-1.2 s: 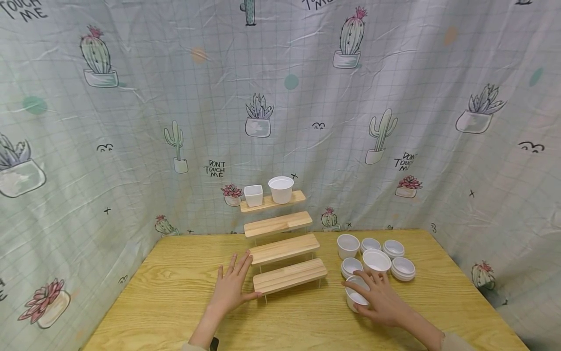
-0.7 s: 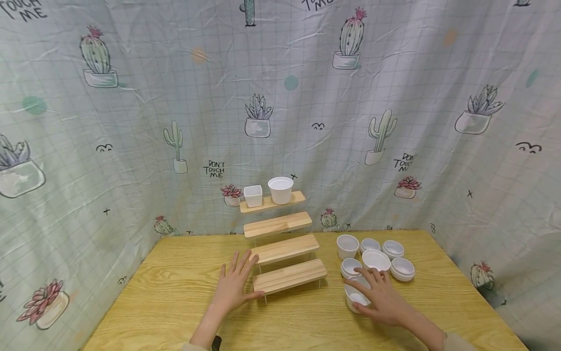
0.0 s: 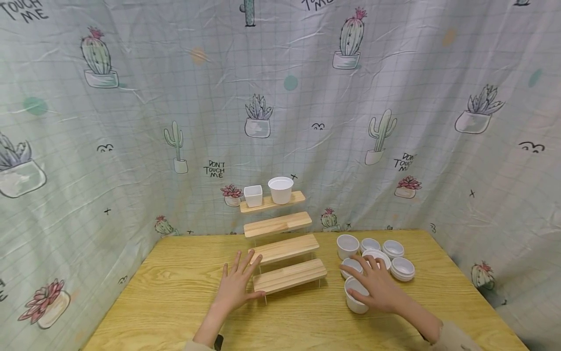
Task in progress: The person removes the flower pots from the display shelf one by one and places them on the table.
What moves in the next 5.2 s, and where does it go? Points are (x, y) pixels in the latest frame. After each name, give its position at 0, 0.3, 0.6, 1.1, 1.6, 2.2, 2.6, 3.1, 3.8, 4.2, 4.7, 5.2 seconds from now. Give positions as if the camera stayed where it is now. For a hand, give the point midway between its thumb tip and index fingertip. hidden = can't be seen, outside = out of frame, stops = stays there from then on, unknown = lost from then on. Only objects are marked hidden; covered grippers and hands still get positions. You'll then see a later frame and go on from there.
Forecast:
right hand: (342, 279) (336, 271) (328, 262) (315, 241) (304, 223) (289, 206) (281, 197) (274, 189) (272, 183) (268, 186) stops

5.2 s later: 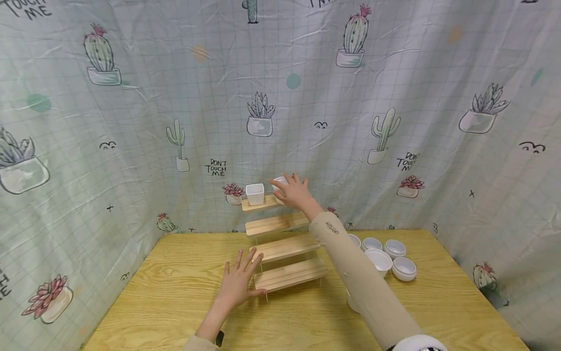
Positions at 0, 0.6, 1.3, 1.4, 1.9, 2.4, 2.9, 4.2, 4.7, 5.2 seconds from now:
round white flower pot: (281, 189) (284, 193) (288, 196) (290, 198) (295, 204) (299, 210) (303, 218) (334, 243) (351, 252) (370, 260)
right hand: (269, 186) (270, 189) (276, 193) (277, 194) (282, 202) (285, 210) (290, 220) (320, 248) (338, 256) (356, 263)

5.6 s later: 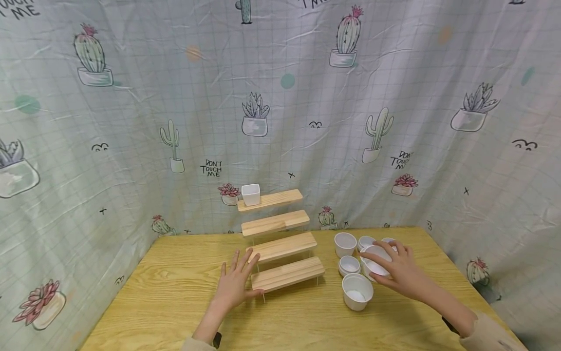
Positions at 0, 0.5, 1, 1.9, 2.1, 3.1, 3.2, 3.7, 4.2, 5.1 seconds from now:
round white flower pot: (378, 262) (387, 269) (393, 278) (388, 283) (386, 285) (384, 289) stops
right hand: (363, 266) (376, 271) (382, 278) (376, 283) (374, 284) (373, 288) (374, 288) (375, 285) (370, 276) (345, 256)

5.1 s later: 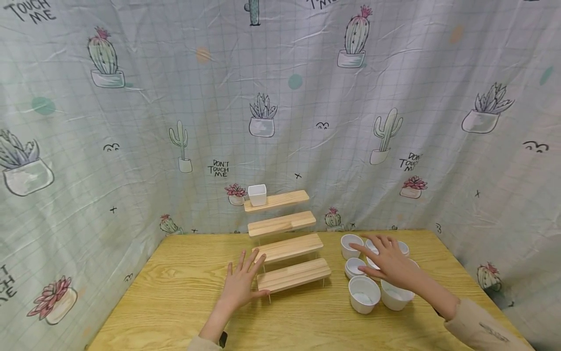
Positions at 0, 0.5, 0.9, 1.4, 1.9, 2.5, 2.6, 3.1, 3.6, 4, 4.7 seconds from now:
right hand: (352, 258) (337, 248) (323, 241) (306, 232) (289, 221) (271, 210) (268, 208) (256, 199) (247, 197) stops

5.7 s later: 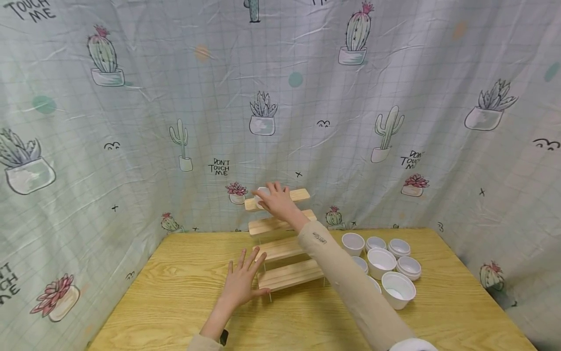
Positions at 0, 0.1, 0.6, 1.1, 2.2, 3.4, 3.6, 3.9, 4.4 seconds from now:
small square white flower pot: (262, 197) (263, 198) (265, 201) (272, 208) (292, 233) (332, 256) (342, 260) (357, 266) (380, 273)
right hand: (253, 198) (254, 199) (255, 203) (262, 212) (283, 240) (320, 264) (330, 267) (344, 273) (368, 281)

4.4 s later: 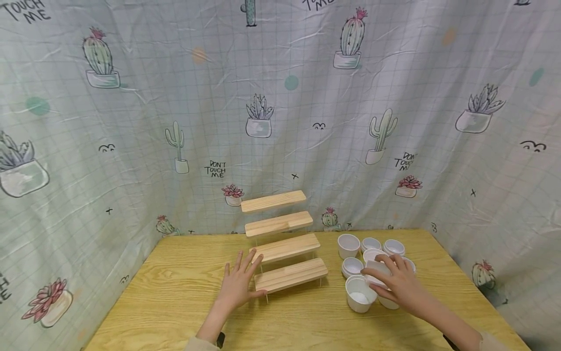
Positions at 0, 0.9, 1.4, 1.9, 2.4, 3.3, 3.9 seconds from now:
small square white flower pot: (376, 273) (409, 279) (421, 283) (424, 288) (422, 295) stops
right hand: (364, 280) (395, 285) (406, 286) (417, 289) (415, 295) (412, 295) (410, 293)

